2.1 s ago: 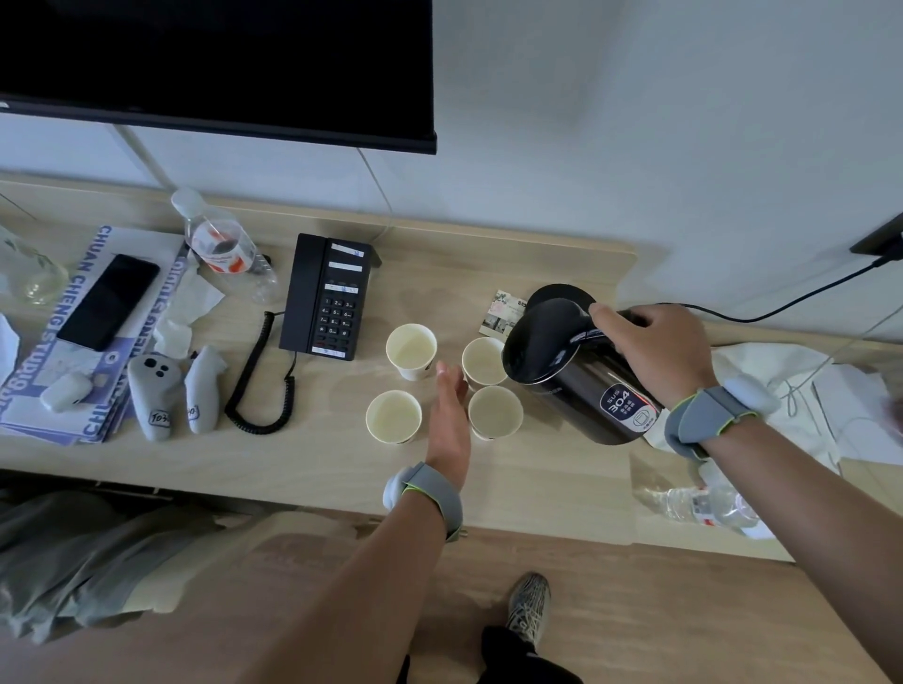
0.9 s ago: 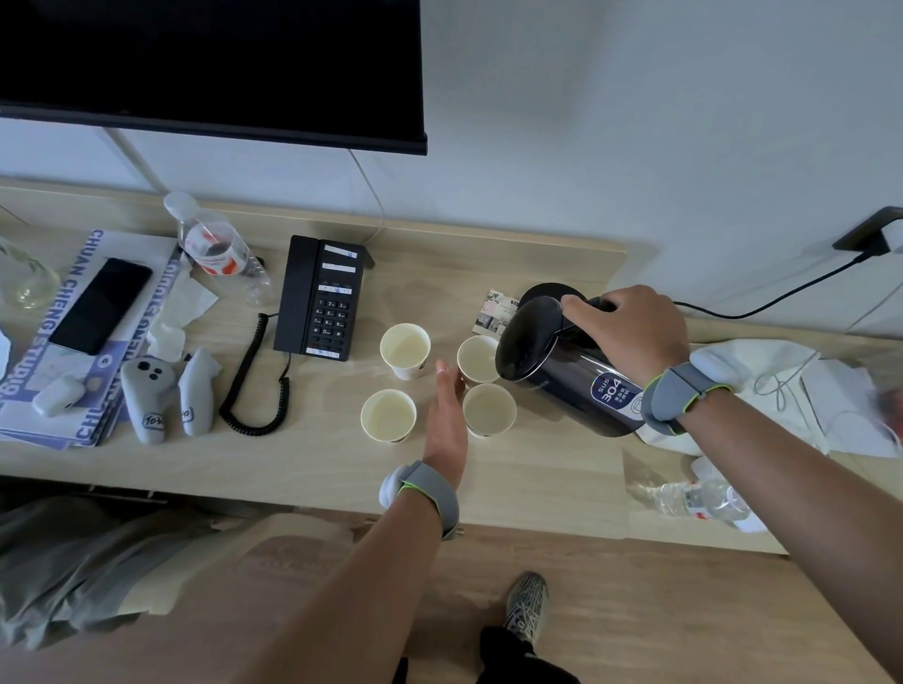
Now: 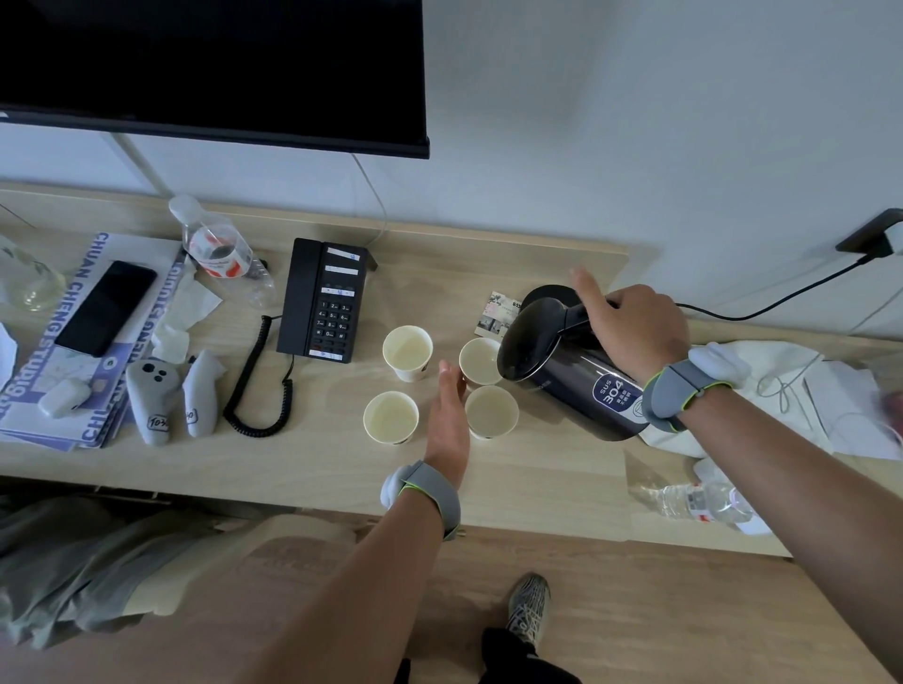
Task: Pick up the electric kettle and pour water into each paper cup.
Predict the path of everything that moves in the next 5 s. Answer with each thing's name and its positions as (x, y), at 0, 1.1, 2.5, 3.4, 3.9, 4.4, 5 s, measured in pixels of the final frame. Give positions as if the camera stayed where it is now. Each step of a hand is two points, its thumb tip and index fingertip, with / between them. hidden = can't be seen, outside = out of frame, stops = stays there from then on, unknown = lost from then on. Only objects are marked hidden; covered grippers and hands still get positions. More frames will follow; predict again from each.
black electric kettle: (576, 368) (593, 369) (590, 510) (488, 519) (439, 493) (413, 485) (412, 487)
left hand: (447, 362)/(480, 359) (456, 373)/(475, 386) (286, 422)/(338, 405) (305, 406)/(345, 404) (322, 394)/(366, 402) (326, 398)/(375, 406) (326, 403)/(377, 410)
right hand: (576, 268)/(615, 339) (733, 284)/(667, 345) (773, 467)/(676, 524) (626, 461)/(552, 504) (543, 419)/(496, 479) (499, 405)/(477, 445) (484, 387)/(469, 439)

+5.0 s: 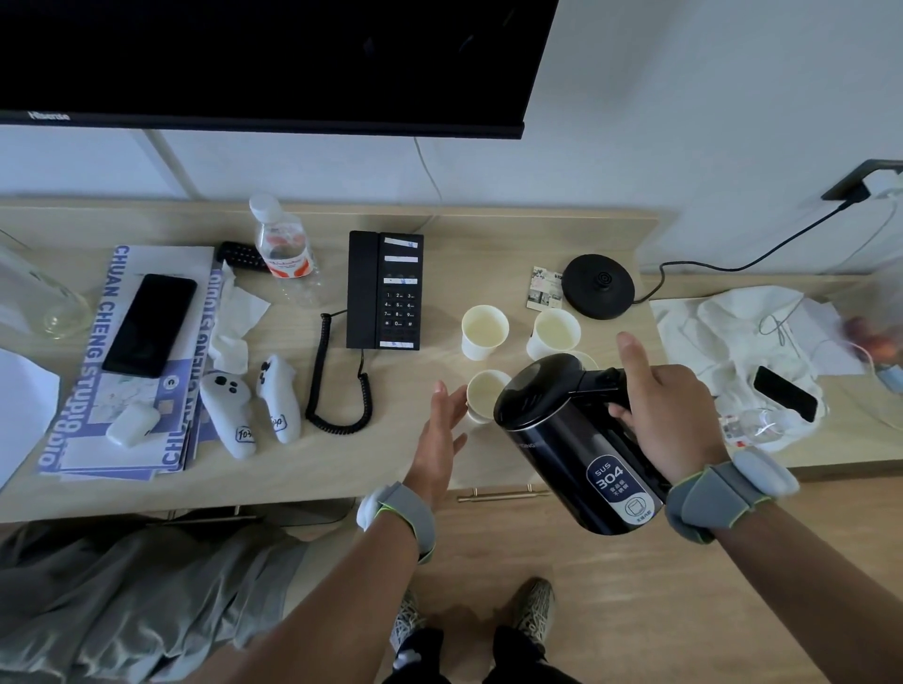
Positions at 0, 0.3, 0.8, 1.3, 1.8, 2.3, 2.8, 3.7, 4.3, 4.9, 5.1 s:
black electric kettle: (576, 441) (576, 442) (580, 444) (584, 441) (586, 441) (582, 441) (597, 395) (579, 346) (572, 337) (576, 334) (580, 336)
left hand: (438, 385)/(471, 387) (438, 386)/(470, 389) (440, 388)/(471, 389) (440, 388)/(472, 390) (440, 385)/(470, 390) (438, 386)/(470, 388) (424, 354)/(450, 359) (430, 315)/(456, 329) (430, 315)/(462, 329) stops
right hand: (629, 342)/(631, 389) (615, 334)/(625, 399) (617, 330)/(632, 396) (629, 328)/(635, 385) (627, 334)/(635, 395) (659, 348)/(642, 431) (714, 294)/(678, 368) (633, 222)/(633, 278) (602, 206)/(613, 266) (602, 201)/(611, 264) (607, 198)/(612, 265)

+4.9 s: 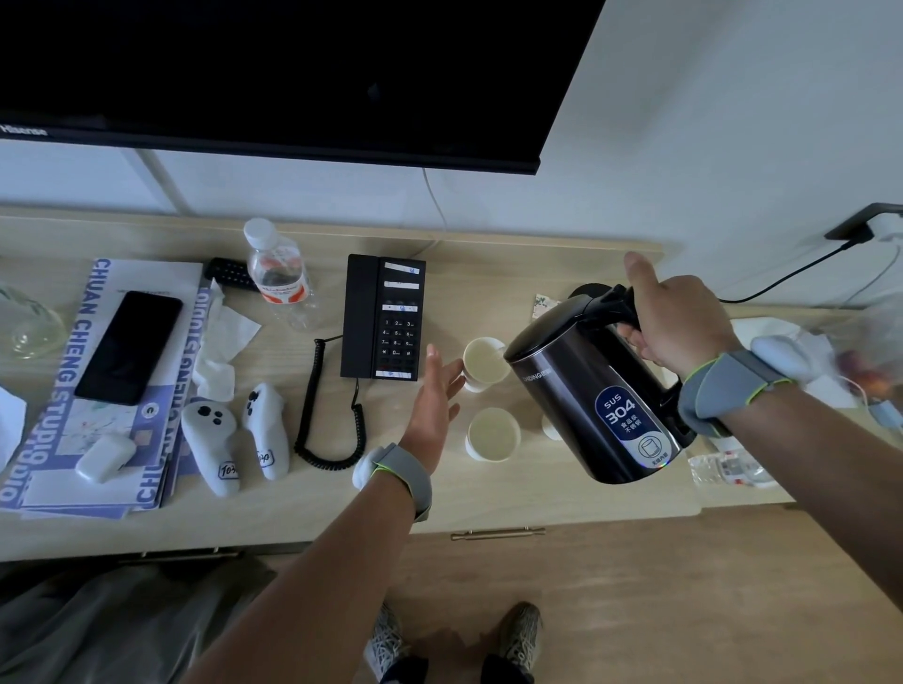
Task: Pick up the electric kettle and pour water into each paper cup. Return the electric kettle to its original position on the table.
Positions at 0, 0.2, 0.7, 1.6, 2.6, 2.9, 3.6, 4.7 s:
black electric kettle: (590, 388) (594, 389) (595, 393) (600, 376) (754, 393) (723, 402) (687, 414) (701, 426)
left hand: (430, 347)/(464, 360) (431, 349)/(465, 361) (433, 350)/(463, 363) (434, 354)/(460, 369) (405, 394)/(436, 392) (413, 414)/(443, 409) (473, 433)/(470, 412) (639, 387)/(587, 352)
right hand: (625, 253)/(628, 314) (630, 250)/(628, 313) (629, 255)/(631, 318) (717, 268)/(677, 329) (899, 429)/(878, 435) (832, 439)/(799, 453) (771, 455)/(757, 474) (657, 386)/(643, 326)

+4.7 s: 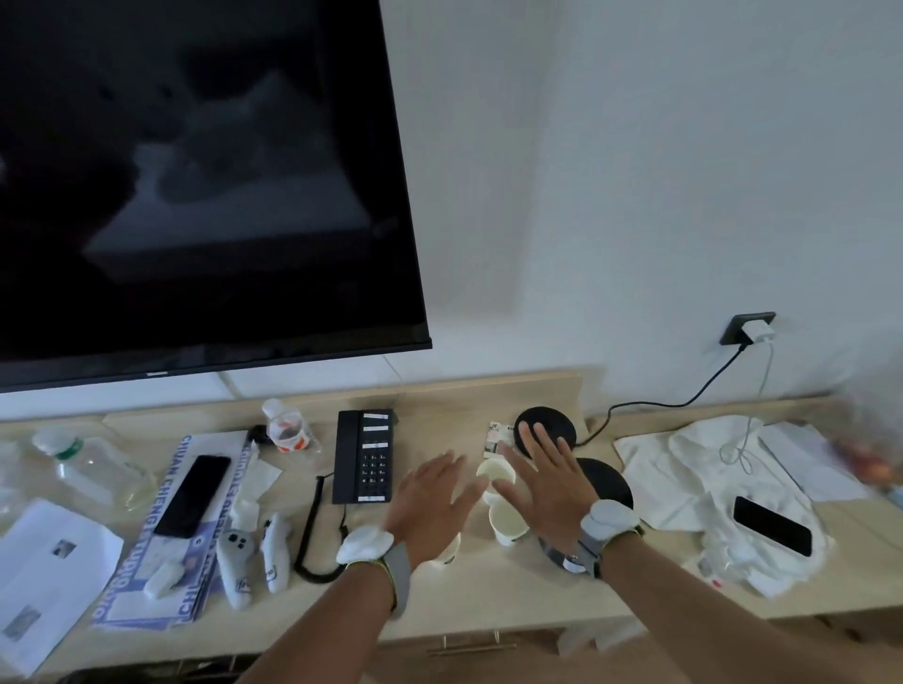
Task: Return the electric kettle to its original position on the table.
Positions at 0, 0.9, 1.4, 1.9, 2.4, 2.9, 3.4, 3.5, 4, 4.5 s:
black electric kettle: (590, 511) (590, 511) (590, 511) (590, 505) (590, 502) (594, 502) (598, 447) (592, 426) (559, 392) (555, 398)
left hand: (481, 477)/(469, 459) (451, 431)/(485, 424) (526, 456)/(536, 454) (558, 463)/(571, 482) (557, 459)/(575, 468) (555, 478)/(565, 481) (559, 431)/(579, 422) (552, 411)/(570, 405) (529, 366)/(544, 375) (528, 379)/(541, 381)
right hand: (498, 476)/(504, 436) (579, 425)/(524, 428) (668, 496)/(637, 499) (622, 554)/(622, 552) (607, 559)/(618, 555) (633, 548)/(639, 528) (641, 489)/(646, 485) (631, 458)/(640, 458) (594, 406)/(599, 412) (589, 414)/(594, 416)

